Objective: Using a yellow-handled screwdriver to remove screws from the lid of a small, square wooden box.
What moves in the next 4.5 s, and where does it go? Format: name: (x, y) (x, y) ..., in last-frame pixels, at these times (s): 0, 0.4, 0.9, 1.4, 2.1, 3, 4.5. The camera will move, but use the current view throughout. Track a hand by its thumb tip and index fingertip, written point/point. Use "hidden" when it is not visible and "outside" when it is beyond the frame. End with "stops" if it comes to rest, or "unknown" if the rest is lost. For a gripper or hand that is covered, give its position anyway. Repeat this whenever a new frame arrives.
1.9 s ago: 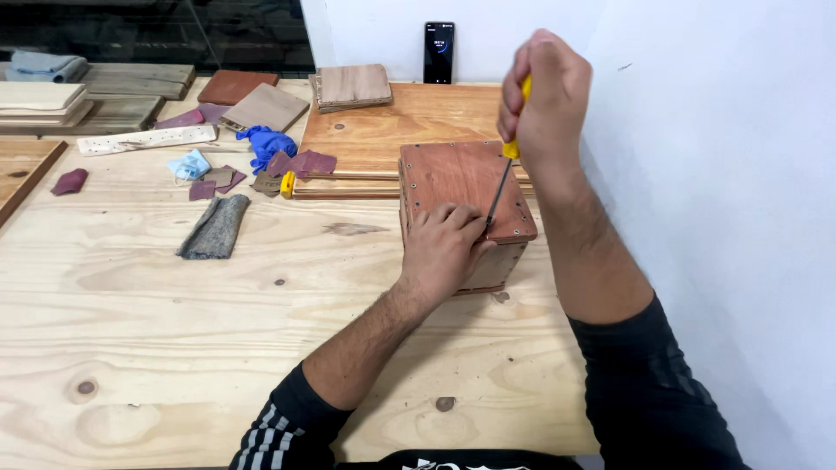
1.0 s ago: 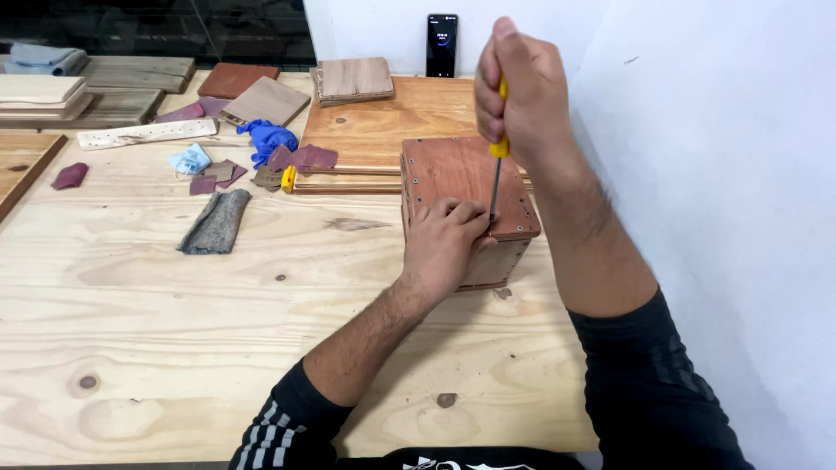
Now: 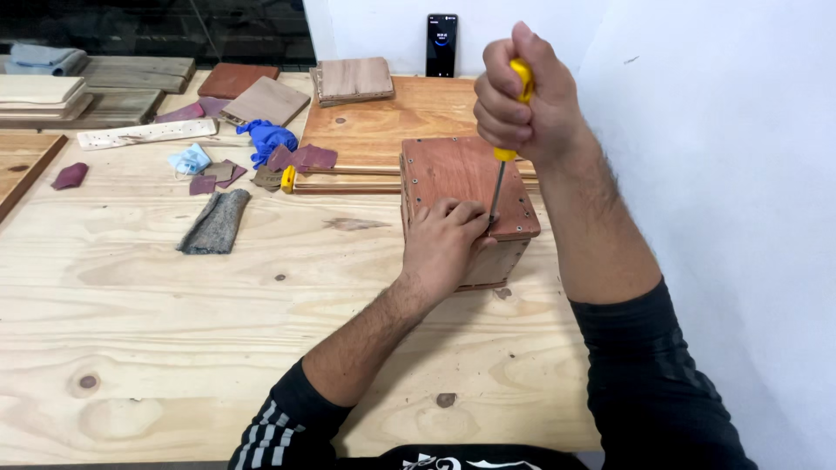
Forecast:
yellow-handled screwdriver: (507, 146) (515, 140) (520, 136) (521, 136) (517, 149) (517, 155) (510, 148)
left hand: (493, 242)/(488, 223) (493, 242)/(487, 222) (494, 242)/(488, 222) (492, 242)/(484, 224) (473, 249)/(487, 225) stops
right hand: (512, 33)/(512, 96) (514, 65)/(513, 108) (518, 59)/(508, 84) (530, 52)/(525, 92) (537, 37)/(541, 95) (535, 65)/(537, 103) (521, 40)/(528, 90)

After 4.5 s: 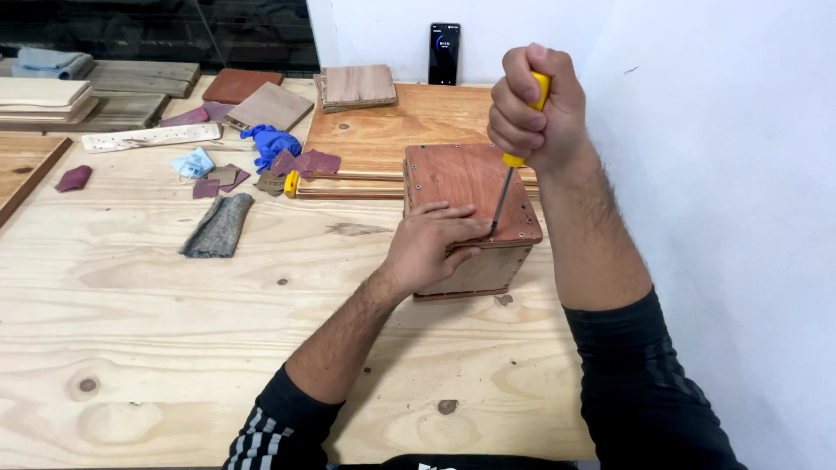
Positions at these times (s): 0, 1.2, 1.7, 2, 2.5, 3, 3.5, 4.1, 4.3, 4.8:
yellow-handled screwdriver: (516, 155) (488, 162) (527, 164) (520, 168) (510, 165) (515, 143) (521, 146) (493, 136) (523, 162) (505, 146)
left hand: (477, 250)/(491, 229) (476, 250)/(490, 229) (476, 251)/(492, 230) (476, 251)/(491, 231) (475, 250)/(490, 229) (530, 91)/(523, 84) (569, 65)/(553, 118) (509, 56)/(507, 102) (564, 69)/(533, 112) (526, 67)/(522, 106)
right hand: (528, 51)/(534, 99) (473, 77)/(470, 122) (567, 72)/(540, 108) (535, 88)/(539, 128) (513, 84)/(513, 125) (531, 109)/(502, 105) (483, 257)/(496, 221) stops

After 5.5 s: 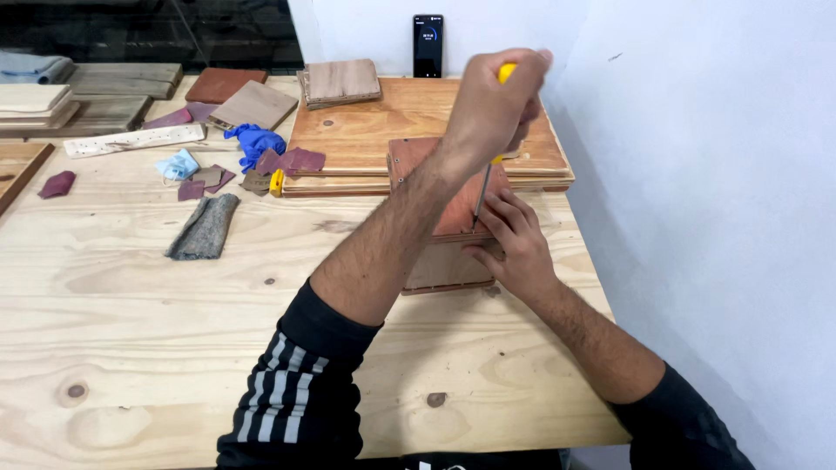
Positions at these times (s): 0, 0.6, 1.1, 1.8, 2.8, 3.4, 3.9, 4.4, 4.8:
yellow-handled screwdriver: (498, 148) (495, 131) (503, 135) (515, 140) (485, 127) (464, 137) (467, 137) (535, 145) (499, 158)
left hand: (540, 56)/(506, 98) (525, 56)/(518, 100) (482, 54)/(503, 82) (569, 55)/(530, 104) (515, 43)/(513, 96) (486, 55)/(489, 99) (483, 56)/(483, 103) (604, 104)/(580, 142) (539, 70)/(508, 112)

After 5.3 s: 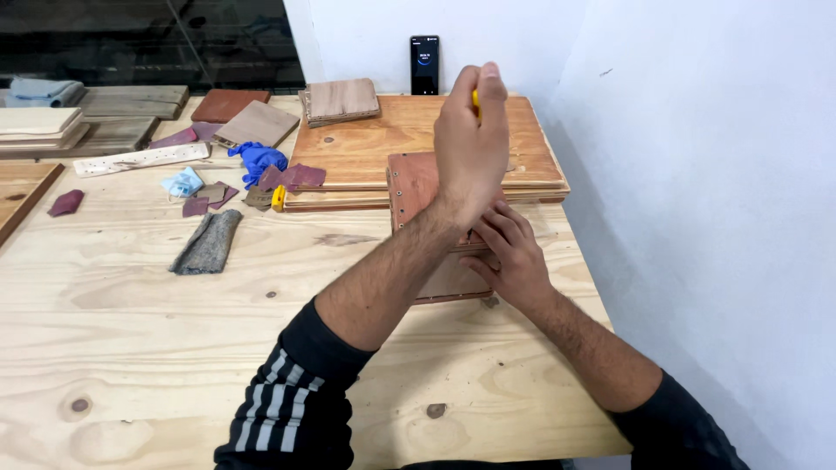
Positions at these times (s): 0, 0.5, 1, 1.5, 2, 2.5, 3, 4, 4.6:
yellow-handled screwdriver: (474, 144) (489, 167) (482, 156) (483, 161) (483, 165) (472, 148) (484, 152) (497, 174) (480, 147)
left hand: (493, 70)/(496, 113) (529, 83)/(501, 126) (515, 72)/(496, 118) (528, 81)/(531, 124) (517, 82)/(496, 116) (490, 73)/(499, 118) (513, 72)/(507, 125) (551, 108)/(515, 135) (512, 80)/(511, 115)

